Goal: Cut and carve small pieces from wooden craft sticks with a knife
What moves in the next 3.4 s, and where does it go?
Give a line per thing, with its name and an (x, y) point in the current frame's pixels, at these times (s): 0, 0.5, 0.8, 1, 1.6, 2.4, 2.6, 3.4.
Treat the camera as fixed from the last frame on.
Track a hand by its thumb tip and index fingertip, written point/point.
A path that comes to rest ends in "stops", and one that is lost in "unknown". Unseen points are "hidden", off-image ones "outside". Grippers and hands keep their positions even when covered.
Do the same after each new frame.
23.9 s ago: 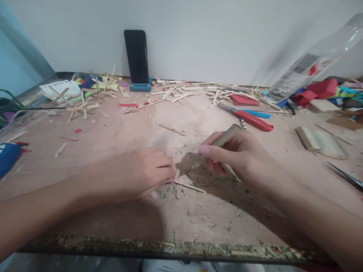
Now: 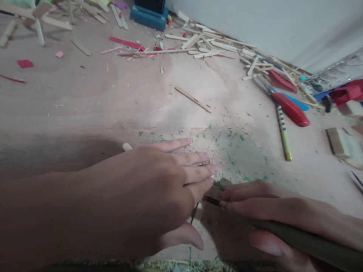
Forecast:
craft knife with olive-green handle: hidden hidden hidden hidden (293, 262) (308, 249) (303, 249) (316, 259)
left hand: (198, 234)/(211, 187) (194, 222)/(210, 191) (203, 234)/(209, 190) (210, 235)/(212, 189) (208, 236)/(213, 188) (206, 245)/(209, 185) (205, 244)/(210, 186) (203, 243)/(208, 184)

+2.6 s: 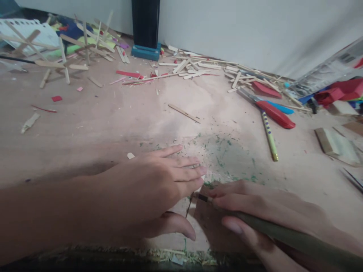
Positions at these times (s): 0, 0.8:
right hand: (223, 216)/(212, 205) (218, 214)/(208, 214)

